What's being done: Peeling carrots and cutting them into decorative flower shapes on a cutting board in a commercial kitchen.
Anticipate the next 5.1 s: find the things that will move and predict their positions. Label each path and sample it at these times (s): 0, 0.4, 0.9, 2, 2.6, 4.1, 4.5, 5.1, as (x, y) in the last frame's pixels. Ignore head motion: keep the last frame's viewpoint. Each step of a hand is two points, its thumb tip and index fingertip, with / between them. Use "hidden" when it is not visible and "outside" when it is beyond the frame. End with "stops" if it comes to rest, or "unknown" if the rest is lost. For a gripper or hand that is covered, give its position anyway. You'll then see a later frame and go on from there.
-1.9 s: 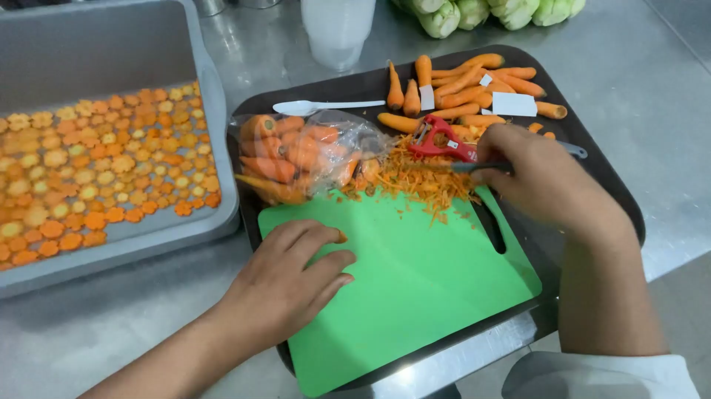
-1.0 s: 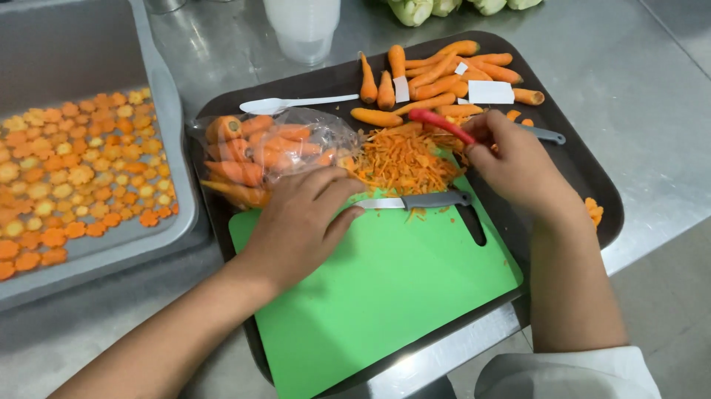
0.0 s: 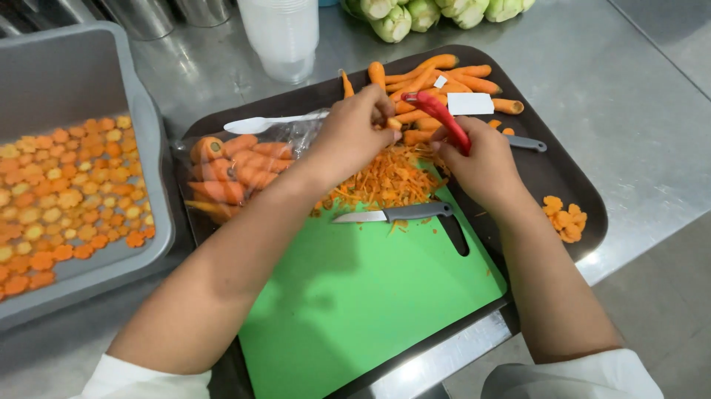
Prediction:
red vegetable peeler: (444, 117) (430, 120) (366, 130) (370, 161) (361, 166) (363, 169) (360, 169) (355, 169)
small carrot: (392, 124) (362, 148) (322, 152) (324, 159) (321, 160) (314, 172) (310, 173) (300, 174)
left hand: (395, 133)/(389, 116) (353, 149)/(363, 130) (337, 166)/(339, 141) (320, 155)/(335, 142) (324, 161)/(333, 141) (317, 179)/(329, 143) (324, 179)/(331, 146) (299, 177)/(318, 153)
right hand: (437, 148)/(434, 140) (436, 132)/(434, 135) (386, 151)/(382, 95) (389, 147)/(402, 180) (376, 156)/(400, 177) (379, 159)/(403, 178) (380, 157)/(406, 179) (371, 158)/(400, 183)

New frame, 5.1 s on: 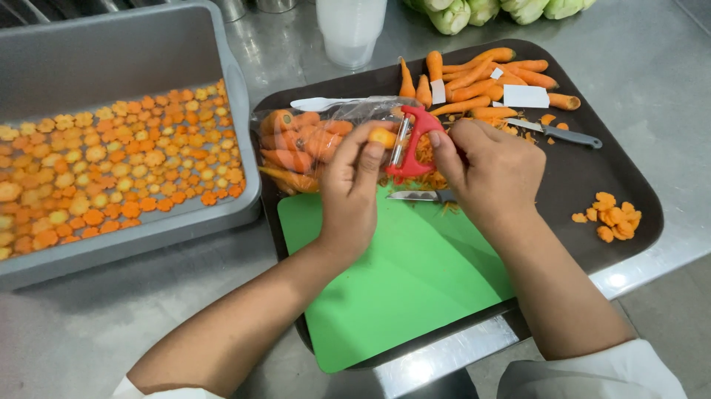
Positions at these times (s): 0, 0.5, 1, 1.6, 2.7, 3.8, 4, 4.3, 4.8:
red vegetable peeler: (421, 144) (428, 146) (433, 134) (424, 144) (433, 131) (432, 130) (440, 126) (423, 140) (433, 129)
small carrot: (383, 137) (388, 136) (379, 129) (388, 136) (394, 130) (379, 122) (379, 119) (392, 130) (384, 123)
left hand: (376, 144)/(392, 124) (385, 143)/(396, 114) (370, 137)/(380, 111) (394, 145)/(396, 127) (375, 131)/(383, 124) (362, 125)/(373, 106) (367, 126)/(374, 105) (389, 138)/(391, 121) (370, 126)/(379, 112)
right hand: (439, 134)/(463, 161) (449, 137)/(469, 158) (449, 127)/(475, 152) (449, 135)/(469, 159) (450, 121)/(475, 149) (448, 121)/(468, 144) (460, 118)/(481, 149) (443, 132)/(463, 155) (448, 122)/(470, 147)

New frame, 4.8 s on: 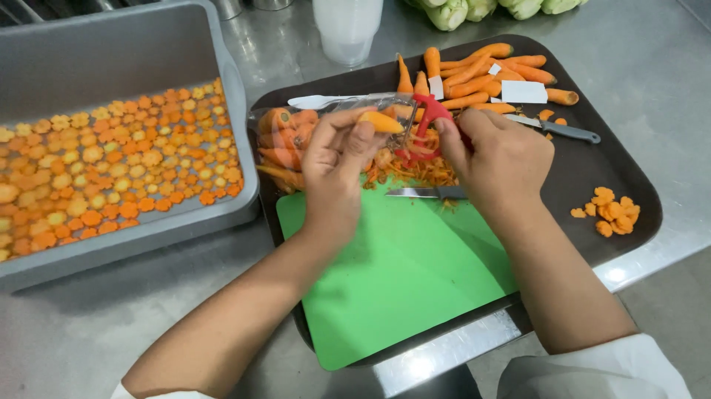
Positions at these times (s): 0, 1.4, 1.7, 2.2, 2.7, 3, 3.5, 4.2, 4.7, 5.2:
red vegetable peeler: (430, 127) (422, 141) (437, 127) (436, 130) (440, 136) (429, 142) (471, 111) (437, 171) (434, 183) (433, 181)
small carrot: (380, 122) (390, 133) (376, 133) (376, 142) (406, 138) (403, 141) (399, 147) (411, 165) (406, 175) (405, 175)
left hand: (366, 126)/(374, 111) (386, 141)/(388, 124) (354, 119)/(366, 106) (365, 124)/(375, 117) (394, 156)/(401, 123) (401, 165)/(414, 132) (398, 172)/(404, 134) (409, 194)/(418, 148) (412, 207)/(408, 166) (413, 206)/(406, 167)
right hand: (445, 120)/(467, 145) (442, 131)/(462, 156) (450, 117)/(475, 148) (459, 124)/(466, 153) (450, 135)/(433, 114) (437, 143)/(417, 123) (473, 121)/(484, 100) (462, 151)/(458, 155) (447, 171)/(451, 162) (437, 168)/(448, 155)

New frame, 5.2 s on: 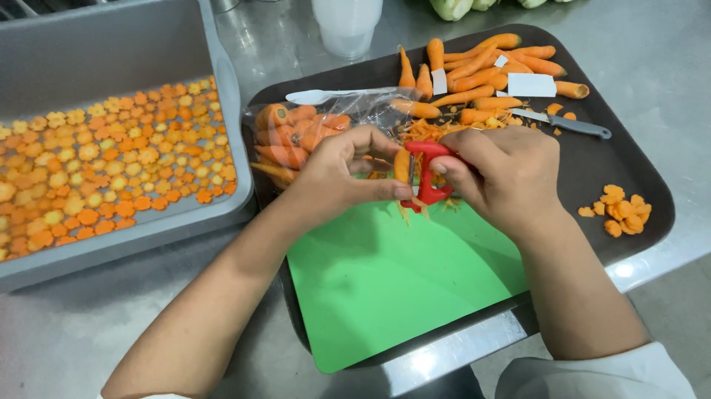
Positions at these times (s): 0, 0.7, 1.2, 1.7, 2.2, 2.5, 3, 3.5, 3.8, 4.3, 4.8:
red vegetable peeler: (431, 173) (468, 133) (438, 152) (435, 165) (428, 161) (450, 147) (419, 166) (422, 159) (461, 126) (416, 151) (408, 154)
small carrot: (402, 166) (403, 170) (403, 166) (403, 168) (398, 177) (402, 170) (394, 172) (390, 168) (382, 158) (378, 162) (376, 157)
left hand: (410, 198)/(404, 158) (395, 190)/(405, 153) (397, 189)/(405, 153) (404, 202)/(404, 157) (406, 209)/(402, 169) (406, 200)/(402, 162) (404, 195)/(405, 158) (394, 191)/(398, 155) (377, 172)/(388, 150) (374, 175)/(383, 151) (376, 167)/(379, 149)
right hand: (435, 159)/(447, 146) (480, 113)/(489, 121) (447, 137)/(463, 135) (448, 151)/(460, 143) (424, 151)/(447, 144) (462, 128)/(475, 129) (418, 160)/(440, 151) (419, 147)/(446, 144) (470, 106)/(488, 114) (420, 140)/(440, 135) (414, 143)/(432, 139)

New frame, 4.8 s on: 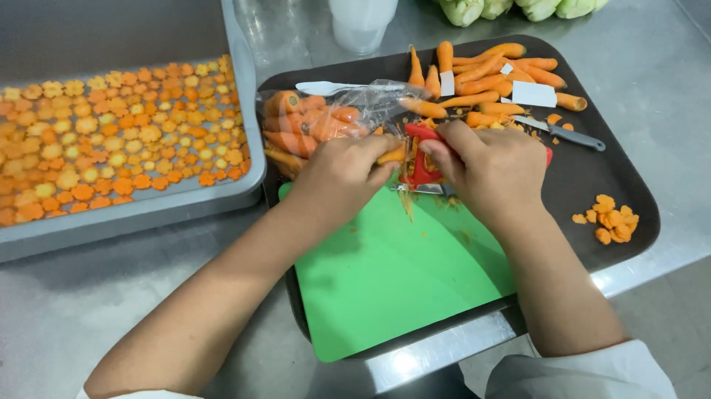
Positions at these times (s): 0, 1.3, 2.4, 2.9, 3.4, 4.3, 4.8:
red vegetable peeler: (425, 153) (435, 141) (419, 155) (423, 156) (411, 162) (421, 156) (441, 139)
small carrot: (392, 154) (398, 128) (393, 146) (396, 141) (388, 150) (394, 156) (397, 147)
left hand: (392, 163)/(396, 146) (396, 149)/(398, 132) (386, 161)/(388, 157) (386, 155)/(389, 145) (384, 160)/(382, 170) (388, 169)/(383, 177) (383, 159)/(380, 172)
right hand: (433, 142)/(449, 140) (456, 131)/(444, 129) (430, 147)/(436, 134) (438, 146)/(441, 130) (424, 154)/(430, 138) (431, 149)/(438, 133) (453, 130)/(458, 114)

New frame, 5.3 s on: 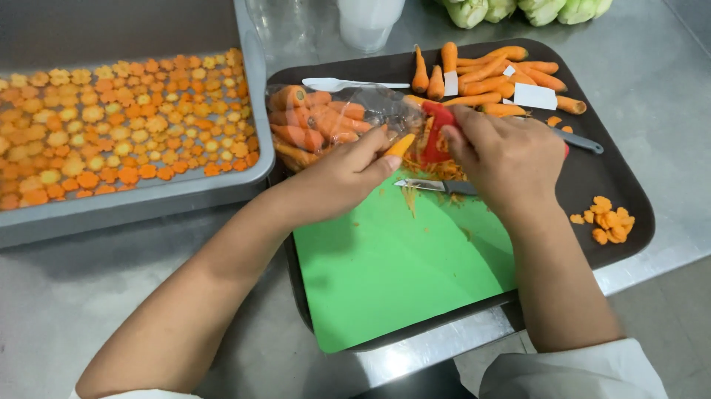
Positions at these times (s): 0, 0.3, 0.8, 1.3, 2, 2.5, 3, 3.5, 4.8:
red vegetable peeler: (438, 132) (442, 137) (419, 148) (466, 113) (414, 148) (454, 122) (427, 143) (416, 155) (414, 156)
small carrot: (399, 147) (399, 140) (397, 146) (395, 133) (391, 143) (383, 134) (397, 144) (395, 150) (393, 152)
left hand: (395, 163)/(382, 168) (386, 131)/(389, 132) (393, 136)/(373, 161) (379, 124)/(364, 157) (385, 131)/(370, 164) (365, 119)/(363, 164) (391, 133)/(385, 176) (392, 142)/(376, 168) (391, 139)/(378, 174)
right hand: (451, 124)/(460, 112) (464, 123)/(461, 115) (438, 135)/(441, 127) (493, 102)/(490, 105) (434, 134)/(438, 129) (478, 112)/(476, 111) (443, 133)/(449, 123) (436, 141)/(437, 130) (431, 148)/(436, 136)

